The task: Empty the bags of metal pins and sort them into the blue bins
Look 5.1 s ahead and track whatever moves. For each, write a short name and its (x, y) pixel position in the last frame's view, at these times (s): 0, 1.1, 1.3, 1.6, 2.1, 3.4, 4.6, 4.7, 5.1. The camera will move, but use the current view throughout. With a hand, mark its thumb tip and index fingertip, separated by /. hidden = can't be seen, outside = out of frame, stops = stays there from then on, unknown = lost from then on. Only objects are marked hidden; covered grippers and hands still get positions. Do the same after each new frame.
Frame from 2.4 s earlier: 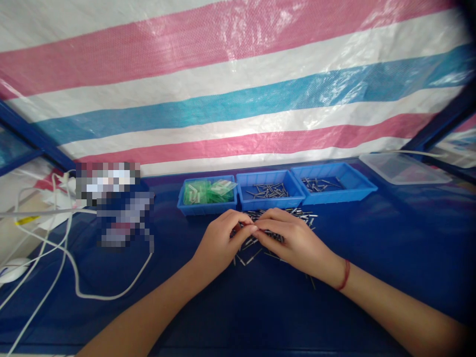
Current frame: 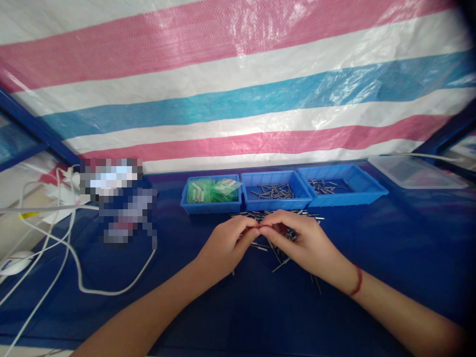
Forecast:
slim metal pin: (259, 227) (259, 225) (257, 224) (300, 174) hidden hidden hidden hidden hidden
left hand: (260, 230)/(263, 233) (260, 231)/(259, 229) (259, 228)/(258, 227) (255, 238)/(254, 226) (280, 287)/(283, 251) (270, 255)/(275, 252) (258, 229)/(258, 225) stops
right hand: (263, 231)/(260, 232) (271, 227)/(266, 229) (269, 229)/(266, 232) (311, 183)/(309, 187) (323, 176)/(322, 179) (282, 215)/(279, 217) (264, 233)/(256, 233) stops

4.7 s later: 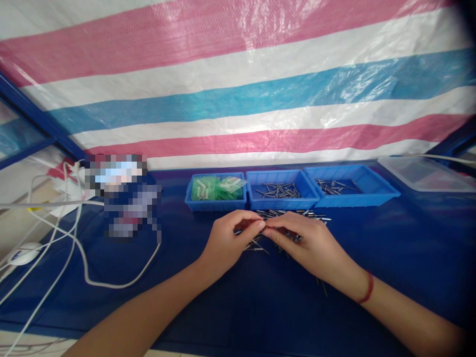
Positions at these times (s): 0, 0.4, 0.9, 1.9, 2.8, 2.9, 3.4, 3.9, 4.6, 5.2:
slim metal pin: hidden hidden hidden hidden hidden hidden (266, 229) (260, 229) (329, 167) hidden
left hand: (263, 226)/(262, 223) (262, 225)/(262, 221) (261, 224)/(263, 221) (211, 245)/(210, 227) (252, 235)/(250, 238) (254, 233)/(252, 236) (265, 232)/(263, 235) (268, 233)/(265, 237) (255, 232)/(254, 229) (263, 249)/(262, 248)
right hand: (269, 232)/(262, 232) (268, 231)/(263, 233) (274, 225)/(274, 226) (321, 183)/(317, 184) (273, 229)/(269, 230) (269, 232)/(265, 226) (271, 224)/(271, 226) (268, 230)/(266, 234) (337, 175)/(338, 180) (292, 207)/(289, 200)

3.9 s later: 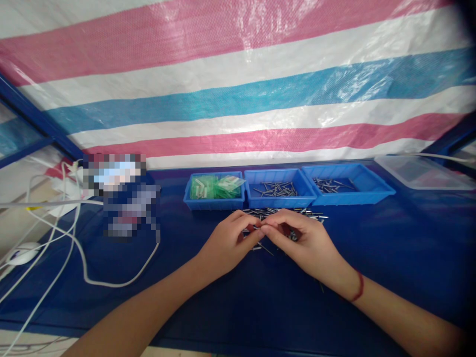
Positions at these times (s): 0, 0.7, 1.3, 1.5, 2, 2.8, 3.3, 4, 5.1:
slim metal pin: (258, 227) (326, 166) hidden hidden hidden hidden hidden hidden hidden
slim metal pin: hidden hidden hidden hidden (259, 224) (263, 229) (269, 204) hidden hidden
left hand: (266, 231)/(263, 235) (253, 230)/(253, 228) (261, 247)/(260, 246) (260, 244)/(256, 245) (252, 222)/(254, 227) (265, 233)/(262, 234) (260, 229)/(256, 220) (256, 246)/(253, 239) (258, 231)/(257, 230)
right hand: (265, 228)/(264, 232) (334, 174)/(335, 178) (290, 205)/(286, 199) (278, 217)/(273, 213) (267, 231)/(263, 235) (270, 231)/(268, 235) (286, 211)/(280, 210) (309, 186)/(306, 187) (265, 230)/(263, 233)

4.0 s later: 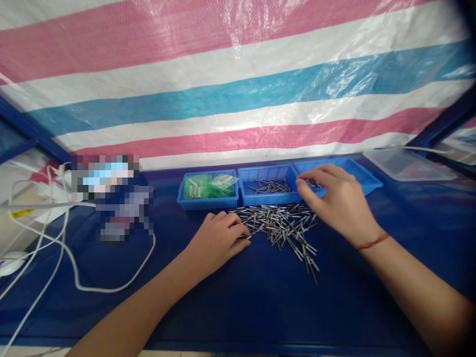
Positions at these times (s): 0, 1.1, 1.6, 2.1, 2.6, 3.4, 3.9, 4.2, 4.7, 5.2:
left hand: (251, 243)/(248, 237) (253, 229)/(252, 228) (251, 221)/(251, 217) (252, 222)/(254, 220) (255, 226)/(255, 223) (251, 238)/(248, 235) (251, 235)/(249, 234) (255, 230)/(254, 229) (262, 232)/(260, 231) (260, 229)/(255, 229)
right hand: (300, 183)/(298, 183) (259, 227)/(257, 230) (259, 227)/(256, 233) (260, 225)/(256, 231) (265, 221)/(267, 227) (307, 180)/(309, 176) (260, 229)/(257, 229) (261, 227)/(259, 230) (259, 225)/(260, 227) (262, 226)/(257, 226)

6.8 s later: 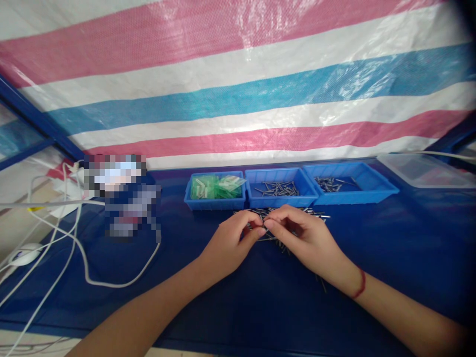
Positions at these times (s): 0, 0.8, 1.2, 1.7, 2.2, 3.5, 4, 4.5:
slim metal pin: (264, 224) (269, 204) (346, 163) hidden hidden hidden hidden hidden
left hand: (264, 229)/(262, 232) (262, 231)/(261, 220) (255, 234)/(258, 227) (253, 229)/(253, 229) (257, 229)/(257, 229) (250, 231)/(250, 220) (245, 227)/(245, 228) (259, 226)/(264, 229)
right hand: (268, 224)/(266, 228) (284, 211)/(280, 215) (356, 169)/(357, 176) (324, 178)/(325, 182) (268, 232)/(268, 228) (329, 183)/(329, 186) (342, 174)/(339, 177) (262, 239)/(255, 236)

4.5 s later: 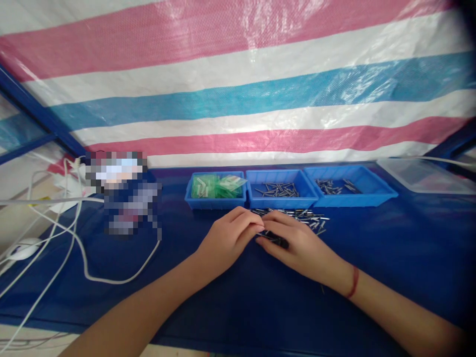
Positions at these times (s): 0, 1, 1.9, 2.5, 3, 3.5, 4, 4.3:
left hand: (260, 226)/(264, 229) (260, 225)/(261, 223) (243, 231)/(240, 218) (249, 227)/(247, 228) (255, 222)/(254, 224) (262, 228)/(262, 229) (267, 232)/(268, 233) (262, 228)/(261, 220)
right hand: (263, 239)/(255, 236) (267, 230)/(263, 232) (353, 169)/(350, 172) (294, 204)/(290, 205) (266, 229)/(261, 228) (270, 224)/(271, 225) (269, 229)/(268, 233) (272, 225)/(270, 229)

